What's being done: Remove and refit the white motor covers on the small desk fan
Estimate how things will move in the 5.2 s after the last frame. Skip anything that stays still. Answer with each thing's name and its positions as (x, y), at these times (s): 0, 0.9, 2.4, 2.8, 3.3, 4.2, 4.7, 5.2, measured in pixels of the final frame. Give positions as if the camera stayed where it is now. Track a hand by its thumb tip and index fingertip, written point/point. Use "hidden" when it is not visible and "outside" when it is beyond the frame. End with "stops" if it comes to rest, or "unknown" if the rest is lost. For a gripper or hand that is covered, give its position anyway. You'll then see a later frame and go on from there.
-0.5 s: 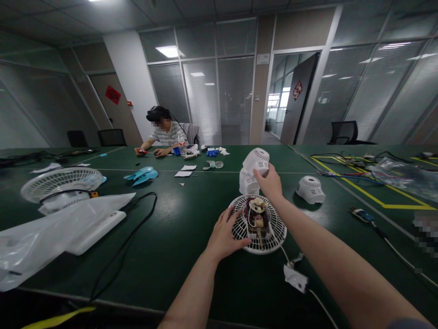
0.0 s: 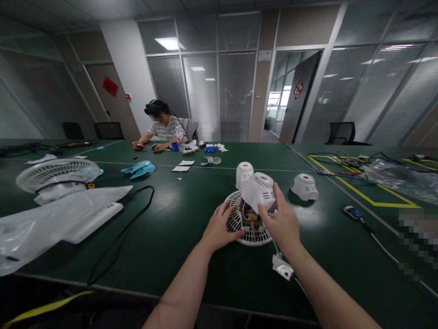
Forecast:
white fan grille with motor: (249, 224) (247, 225) (265, 224) (336, 231) (336, 230) (336, 230) (336, 230) (318, 226)
white vented motor cover: (259, 192) (253, 205) (278, 209) (356, 218) (354, 184) (305, 181) stops
left hand: (243, 234)/(236, 205) (242, 233)/(238, 206) (226, 214)/(228, 211) (229, 220)/(231, 215) stops
right hand: (261, 204)/(276, 183) (249, 220)/(257, 193) (279, 228)/(296, 201) (348, 235)/(385, 215) (348, 199)/(384, 181) (308, 183)/(317, 180) (355, 206)/(365, 191) (330, 230)/(333, 218)

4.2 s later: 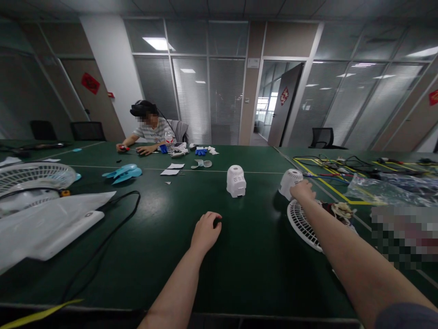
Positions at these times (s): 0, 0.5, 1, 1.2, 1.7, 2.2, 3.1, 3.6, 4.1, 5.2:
white fan grille with motor: (313, 227) (313, 227) (303, 224) (271, 223) (242, 218) (241, 217) (240, 217) (237, 225) stops
white vented motor cover: (236, 178) (236, 178) (236, 178) (236, 178) (236, 178) (234, 176) (251, 174) (243, 204) stops
left hand: (220, 221)/(222, 217) (219, 223)/(222, 218) (221, 223)/(223, 218) (228, 227)/(227, 216) (234, 238)/(228, 209) (233, 237)/(226, 208) (232, 238)/(226, 210) stops
right hand: (293, 184)/(302, 182) (333, 205)/(341, 191) (313, 228)/(316, 216) (282, 231)/(283, 212) (254, 210)/(250, 205) (232, 185)/(242, 176) (247, 187)/(256, 180) (239, 219)/(255, 193) (238, 220)/(254, 194) (241, 223)/(254, 197)

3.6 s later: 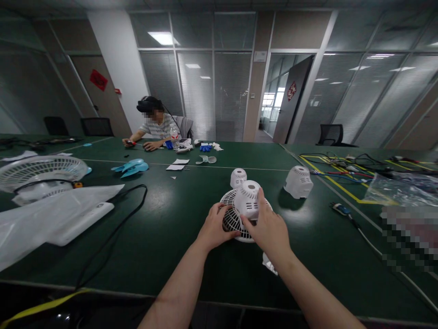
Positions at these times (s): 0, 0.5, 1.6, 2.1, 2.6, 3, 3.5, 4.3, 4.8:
white fan grille with motor: (242, 220) (242, 221) (241, 220) (245, 223) (250, 219) (312, 223) (321, 223) stops
white vented motor cover: (248, 199) (250, 200) (249, 202) (250, 204) (260, 202) (330, 210) (337, 181) (302, 174) (301, 172)
left hand: (238, 234)/(232, 206) (238, 233)/(232, 207) (237, 233)/(232, 207) (232, 219)/(230, 207) (222, 212)/(223, 207) (224, 215)/(226, 208) stops
right hand: (244, 214)/(261, 188) (244, 215)/(260, 189) (247, 218)/(260, 193) (255, 224)/(272, 198) (259, 220)/(274, 191) (323, 224)/(352, 201) (330, 195)/(357, 176) (301, 176)/(320, 164) (317, 179)/(334, 162)

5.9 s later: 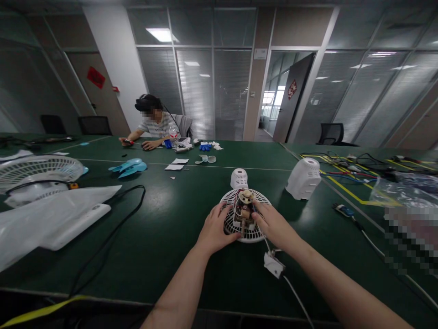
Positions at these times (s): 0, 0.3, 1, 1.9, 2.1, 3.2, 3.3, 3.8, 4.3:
white fan grille with motor: (245, 215) (244, 213) (244, 212) (240, 218) (240, 219) (268, 222) (279, 223) (303, 227) (330, 231)
white vented motor cover: (239, 179) (239, 179) (256, 166) (249, 202) (249, 203) (283, 206) (295, 208) (314, 180) (332, 152)
left hand: (238, 234)/(232, 205) (238, 233)/(231, 206) (237, 232)/(231, 206) (233, 223)/(233, 211) (232, 222)/(233, 211) (216, 221)/(226, 214) stops
right hand: (254, 211)/(252, 202) (248, 179)/(250, 176) (253, 173)/(263, 163) (246, 216)/(253, 190) (246, 216)/(253, 190) (281, 226)/(302, 199) (292, 228)/(316, 202) unknown

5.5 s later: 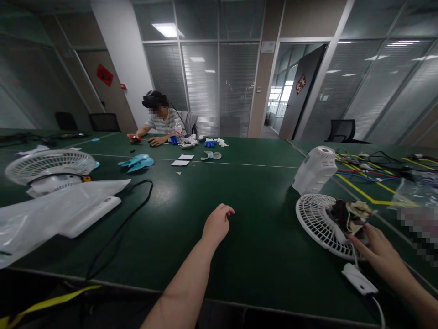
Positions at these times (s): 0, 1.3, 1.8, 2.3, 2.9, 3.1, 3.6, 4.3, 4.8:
white fan grille with motor: (335, 225) (253, 212) (253, 211) (252, 211) (252, 212) (253, 211) (252, 211) (251, 214) (248, 218)
white vented motor cover: (310, 180) (309, 180) (298, 176) (253, 174) (245, 172) stops
white vented motor cover: (315, 171) (314, 171) (303, 167) (255, 165) (248, 161) stops
white vented motor cover: (320, 160) (320, 160) (309, 158) (258, 155) (250, 154) (248, 154) (248, 153) (264, 179) (257, 197)
white vented motor cover: (305, 188) (304, 187) (292, 184) (250, 181) (243, 180) stops
left hand: (224, 217)/(235, 213) (239, 215)/(234, 201) (239, 216)/(234, 201) (240, 221)/(234, 204) stops
right hand: (348, 233)/(352, 220) (299, 189)/(308, 182) (293, 180)/(310, 176) (251, 178)/(261, 171) (249, 163)/(262, 151) (244, 163)/(258, 152) (244, 161)/(256, 154) (262, 195)/(276, 180) (254, 215)/(265, 187)

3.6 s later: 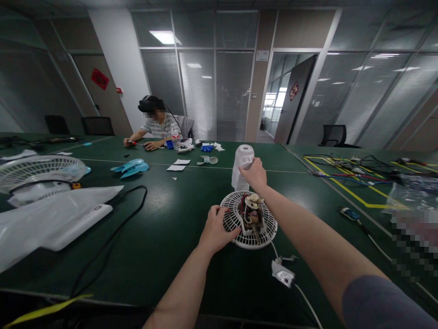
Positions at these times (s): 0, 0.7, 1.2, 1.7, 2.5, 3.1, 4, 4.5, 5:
white fan grille with motor: (249, 218) (248, 221) (245, 225) (244, 226) (244, 227) (245, 226) (245, 227) (246, 227) (260, 226)
white vented motor cover: (244, 158) (261, 186) (253, 204) (253, 205) (251, 206) (252, 207) (253, 208) (256, 208) (272, 210)
left hand: (237, 229)/(231, 210) (238, 230)/(231, 212) (240, 231)/(232, 212) (240, 231)/(232, 212) (242, 231)/(232, 212) (241, 231)/(233, 213) (241, 230)/(233, 214) (232, 219)/(229, 210) (223, 215)/(223, 213)
right hand: (240, 167)/(252, 160) (259, 202)/(273, 186) (251, 223)/(262, 194) (249, 224)/(260, 196) (247, 228)/(259, 199) (253, 225)/(263, 201) (252, 227)/(257, 199) (253, 228)/(272, 198) (273, 228)/(290, 199)

